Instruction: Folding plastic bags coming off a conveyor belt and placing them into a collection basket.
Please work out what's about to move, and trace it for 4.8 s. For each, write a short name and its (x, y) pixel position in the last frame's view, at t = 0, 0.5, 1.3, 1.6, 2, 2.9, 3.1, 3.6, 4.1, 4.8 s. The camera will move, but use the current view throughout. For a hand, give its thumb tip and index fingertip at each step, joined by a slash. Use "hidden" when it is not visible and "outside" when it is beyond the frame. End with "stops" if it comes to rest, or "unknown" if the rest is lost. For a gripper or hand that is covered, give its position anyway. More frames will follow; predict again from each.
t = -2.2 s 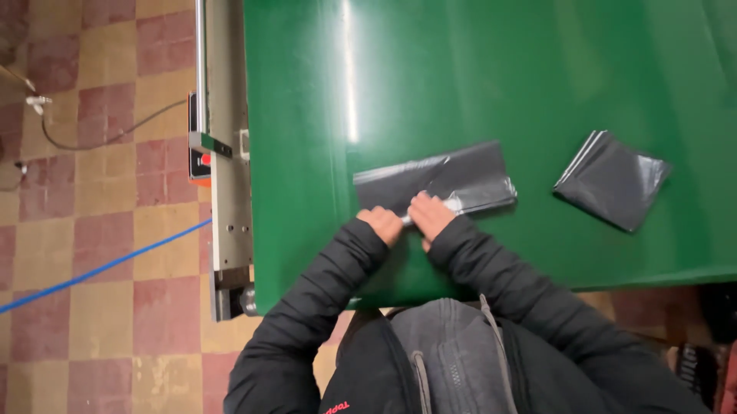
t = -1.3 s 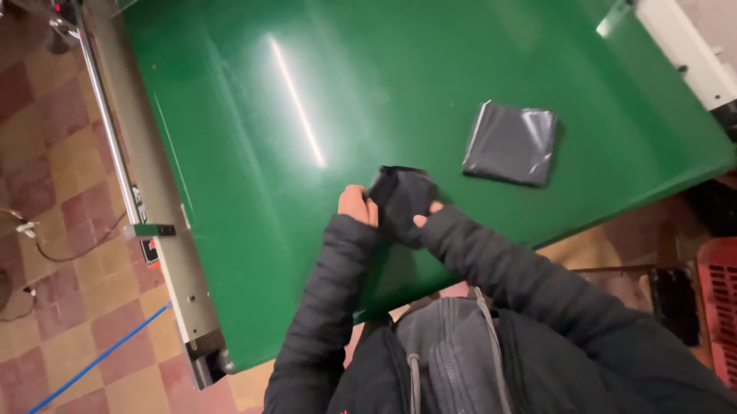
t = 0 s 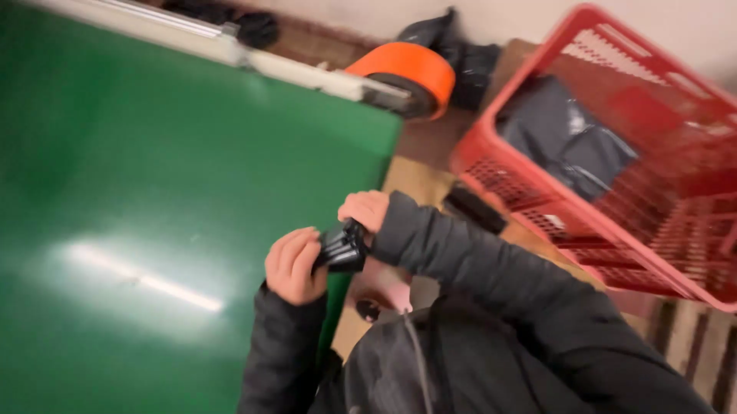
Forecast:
black plastic bag: (342, 247) (571, 173) (514, 156) (514, 156) hidden hidden hidden hidden hidden hidden
black plastic bag: (342, 247) (570, 174) (514, 156) (514, 156) hidden hidden hidden hidden hidden hidden
black plastic bag: hidden hidden (88, 242) (88, 242) (162, 237) (114, 318) (122, 303) (161, 257) (147, 266) (188, 293)
left hand: (316, 251)/(314, 242) (351, 272)/(342, 255) (368, 289)/(365, 284) (324, 338)/(318, 333) (270, 368)/(257, 361) (225, 369)/(215, 358) (171, 329)/(168, 325) (120, 279)/(121, 283) (143, 291)/(176, 267) (232, 332)/(223, 329)
right hand: (357, 227)/(345, 217) (719, 122)/(735, 102) (477, 188)/(479, 183) (319, 244)/(315, 229) (289, 197)/(294, 171) (315, 205)/(303, 208) (272, 211)/(256, 203) (175, 196)/(166, 179) (166, 219)/(157, 218) (260, 270)/(238, 265)

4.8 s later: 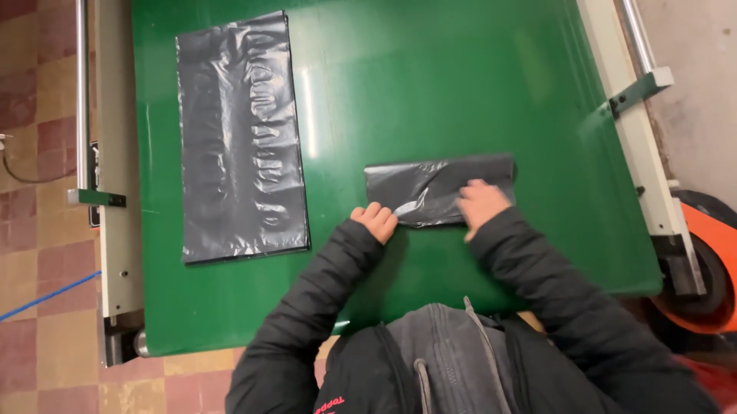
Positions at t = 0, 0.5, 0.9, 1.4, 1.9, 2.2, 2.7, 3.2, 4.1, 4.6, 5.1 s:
black plastic bag: (439, 192) (462, 207) (477, 193) (492, 178) (492, 178) (492, 178) (492, 178) (492, 178) (492, 178) (492, 178) (483, 189)
black plastic bag: (241, 138) (241, 138) (241, 138) (248, 124) (281, 171) (310, 175) (337, 173) (330, 188) (359, 202) (391, 218) (471, 192)
left hand: (391, 232)/(391, 223) (436, 194)/(431, 195) (443, 174)/(422, 177) (303, 246)/(287, 219) (257, 280)/(258, 275) (222, 207)/(222, 204) (246, 113)/(236, 109) (228, 162)/(268, 150) (325, 227)/(323, 226) (353, 221)/(341, 212) (458, 174)/(439, 168)
right hand: (469, 230)/(461, 205) (478, 218)/(468, 207) (510, 203)/(519, 211) (342, 196)/(337, 187) (343, 257)/(336, 255) (369, 185)/(369, 178) (352, 103)/(356, 82) (359, 182)/(347, 175) (354, 241)/(346, 231) (400, 234)/(421, 216) (491, 205)/(521, 184)

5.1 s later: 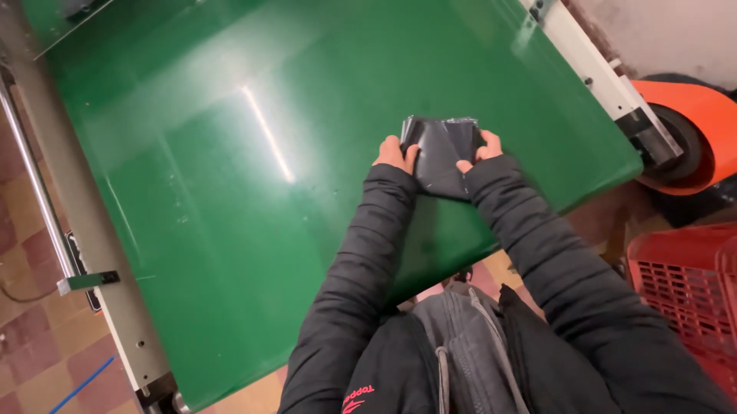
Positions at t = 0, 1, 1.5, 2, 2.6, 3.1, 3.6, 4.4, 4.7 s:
black plastic bag: (447, 152) outside (647, 281) (674, 270) hidden hidden hidden hidden hidden
black plastic bag: (441, 159) outside (644, 281) (672, 271) hidden hidden hidden hidden hidden
black plastic bag: outside outside outside outside outside (432, 117) (416, 128) (429, 151) (419, 140)
left hand: (417, 146)/(398, 147) (630, 197)/(652, 172) (577, 196)/(593, 176) (537, 227)/(544, 215) (504, 254)/(500, 239) (456, 261)/(443, 231) (445, 240)/(431, 232) (348, 138)/(341, 139) (353, 133)/(337, 130)
right hand: (461, 164)/(481, 134) outside (652, 305)/(655, 312) (630, 259)/(656, 246) (650, 188)/(660, 178) (531, 158)/(544, 149) (530, 136)/(540, 102) (451, 101)/(458, 89) (438, 100)/(443, 76)

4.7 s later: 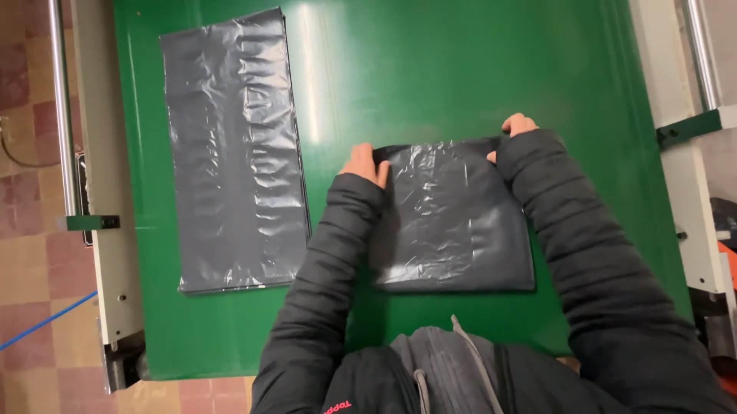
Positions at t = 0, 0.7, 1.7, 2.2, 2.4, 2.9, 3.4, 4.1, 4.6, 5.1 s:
black plastic bag: (453, 216) (439, 270) (463, 294) (462, 295) (462, 293) (474, 289) stops
black plastic bag: (235, 152) (235, 152) (235, 152) (235, 152) (235, 152) (232, 161) (254, 167) (344, 211) (342, 223) (333, 240)
left hand: (386, 161)/(369, 150) (352, 219)/(383, 218) (409, 308)/(402, 288) (426, 266)/(423, 261) (433, 263)/(419, 256) (308, 286)/(280, 259) (297, 277)/(288, 267) (260, 161)/(256, 154) (308, 198)/(297, 183) (237, 216)/(284, 207)
right hand: (491, 153)/(507, 129) (503, 286)/(497, 281) (426, 311)/(429, 273) (489, 277)/(480, 265) (496, 270)/(489, 263) (368, 268)/(369, 243) (331, 259)/(320, 251) (380, 152)/(387, 144) (373, 165)/(383, 150) (374, 278)/(360, 273)

